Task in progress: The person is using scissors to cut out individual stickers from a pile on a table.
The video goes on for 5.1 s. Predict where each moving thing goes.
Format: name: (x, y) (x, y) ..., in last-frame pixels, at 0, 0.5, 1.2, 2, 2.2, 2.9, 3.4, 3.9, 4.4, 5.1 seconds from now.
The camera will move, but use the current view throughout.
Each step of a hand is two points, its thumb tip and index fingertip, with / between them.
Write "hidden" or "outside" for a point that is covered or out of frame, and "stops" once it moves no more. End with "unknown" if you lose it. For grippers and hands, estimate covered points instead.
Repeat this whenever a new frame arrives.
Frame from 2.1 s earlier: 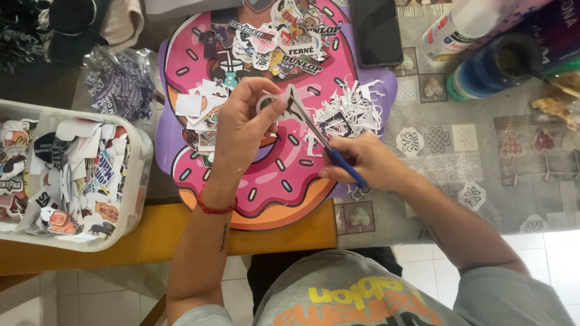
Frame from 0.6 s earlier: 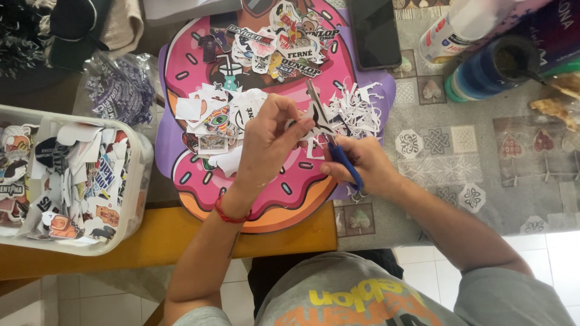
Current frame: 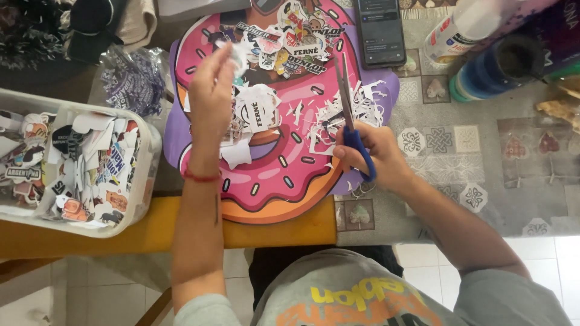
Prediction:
blue-handled scissors: (350, 127) (340, 133) (336, 137) (334, 136) (335, 137) (335, 137) (334, 139) (356, 118) (353, 119) (330, 143)
white sticker with black figure: (235, 59) (261, 32) (264, 29) hidden hidden (265, 27) stops
potted plant sticker: hidden hidden hidden hidden hidden hidden (265, 118) (336, 140) (335, 138) (312, 110)
left hand: (231, 63)/(229, 44) (270, 48)/(267, 22) (259, 59)/(264, 37) (198, 98)/(201, 87) (198, 105)/(192, 87) (226, 113)/(218, 83) (259, 132)/(260, 97) (335, 154)/(341, 123) (332, 136)/(328, 138) (305, 108)/(307, 119)
right hand: (332, 149)/(339, 151) (327, 159)/(333, 157) (322, 163)/(330, 159) (320, 159)/(327, 156) (321, 160)/(328, 157) (318, 162)/(321, 155) (320, 163)/(320, 156) (341, 139)/(335, 138) (334, 137)/(338, 133) (316, 172)/(321, 159)

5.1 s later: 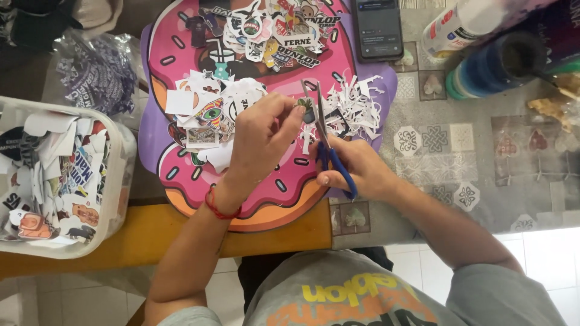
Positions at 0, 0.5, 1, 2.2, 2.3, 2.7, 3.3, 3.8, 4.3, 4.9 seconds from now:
potted plant sticker: (306, 110) (307, 110) (308, 109) (313, 116) stops

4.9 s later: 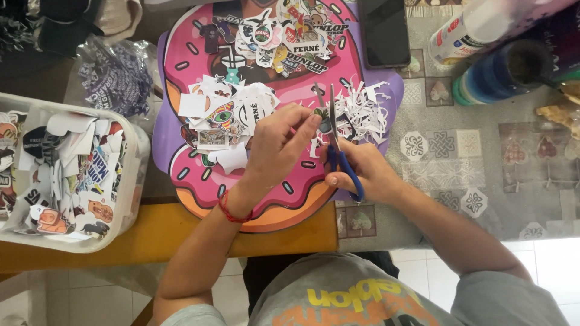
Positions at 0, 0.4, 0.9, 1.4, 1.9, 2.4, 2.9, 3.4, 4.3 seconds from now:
potted plant sticker: (324, 120) (324, 121) (320, 122) (324, 125) (330, 125) (322, 128) (332, 128) (332, 127) (317, 127)
left hand: (315, 115)/(316, 129) (315, 115)/(316, 130) (313, 115)/(311, 130) (317, 120)/(316, 133) (321, 121)/(320, 137) (315, 122)/(309, 140) (322, 125)/(318, 140) (321, 124)/(319, 138) (314, 119)/(314, 127)

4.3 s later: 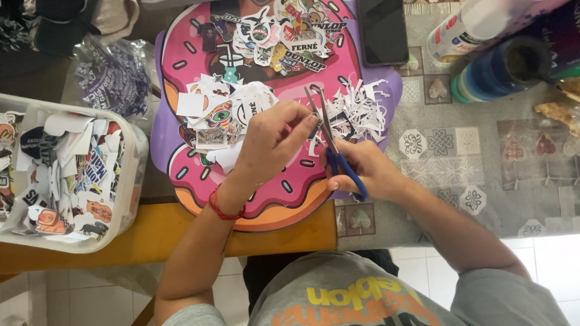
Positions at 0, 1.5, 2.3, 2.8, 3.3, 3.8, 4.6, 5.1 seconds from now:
blue-handled scissors: (333, 149) (336, 148) (337, 147) (353, 131) (367, 122) (333, 148) stops
potted plant sticker: (315, 126) (323, 130) (322, 131) (315, 123) (337, 141) (307, 119) (309, 120) (316, 120)
left hand: (313, 118)/(313, 126) (318, 122)/(320, 132) (321, 126)/(321, 127) (322, 131)/(327, 118) (332, 149)/(335, 145) (306, 121)/(309, 128) (311, 124)/(311, 130) (315, 123)/(316, 131)
right hand: (320, 186)/(327, 170) (326, 184)/(321, 164) (326, 180)/(327, 166) (329, 161)/(330, 145) (343, 140)/(344, 140) (317, 177)/(319, 164) (313, 184)/(323, 168) (319, 182)/(318, 165)

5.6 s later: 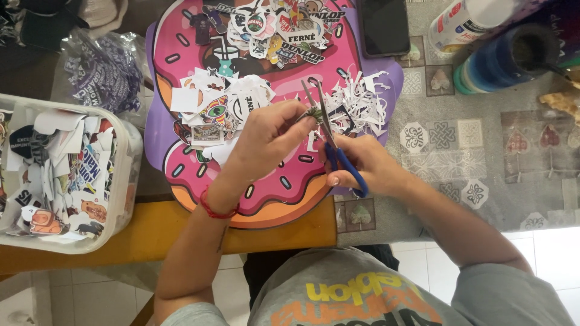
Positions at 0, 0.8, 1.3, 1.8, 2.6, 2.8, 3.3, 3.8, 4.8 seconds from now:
potted plant sticker: (310, 114) (306, 111) (306, 109) (306, 107) (303, 109) (304, 112) (308, 112) (308, 112) (302, 98)
left hand: (309, 120)/(311, 127) (308, 115)/(306, 120) (309, 113)/(305, 121) (309, 113)/(306, 119) (299, 115)/(297, 118) (299, 120)/(298, 123) (303, 118)/(301, 121) (305, 121)/(305, 121) (298, 105)/(297, 110)

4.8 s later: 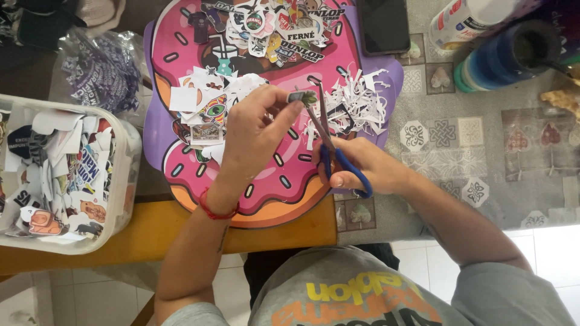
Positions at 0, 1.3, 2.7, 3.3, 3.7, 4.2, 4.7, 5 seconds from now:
blue-handled scissors: (329, 143) (335, 138) (335, 137) (333, 138) (332, 140) (343, 129) (359, 117) (345, 125)
potted plant sticker: (302, 97) (322, 117) (323, 126) (320, 131) (316, 132) (322, 143) (337, 135) (316, 116)
left hand: (297, 104)/(296, 109) (319, 121)/(315, 135) (316, 122)/(316, 130) (313, 126)/(315, 134) (310, 130)/(310, 136) (315, 142)/(316, 146) (333, 138)/(331, 140) (308, 112)/(314, 116)
right hand: (322, 184)/(316, 167) (326, 177)/(322, 155) (330, 181)/(327, 165) (323, 183)/(327, 167) (324, 185)/(329, 171) (328, 165)/(333, 158) (336, 139)/(338, 137) (328, 154)/(324, 153)

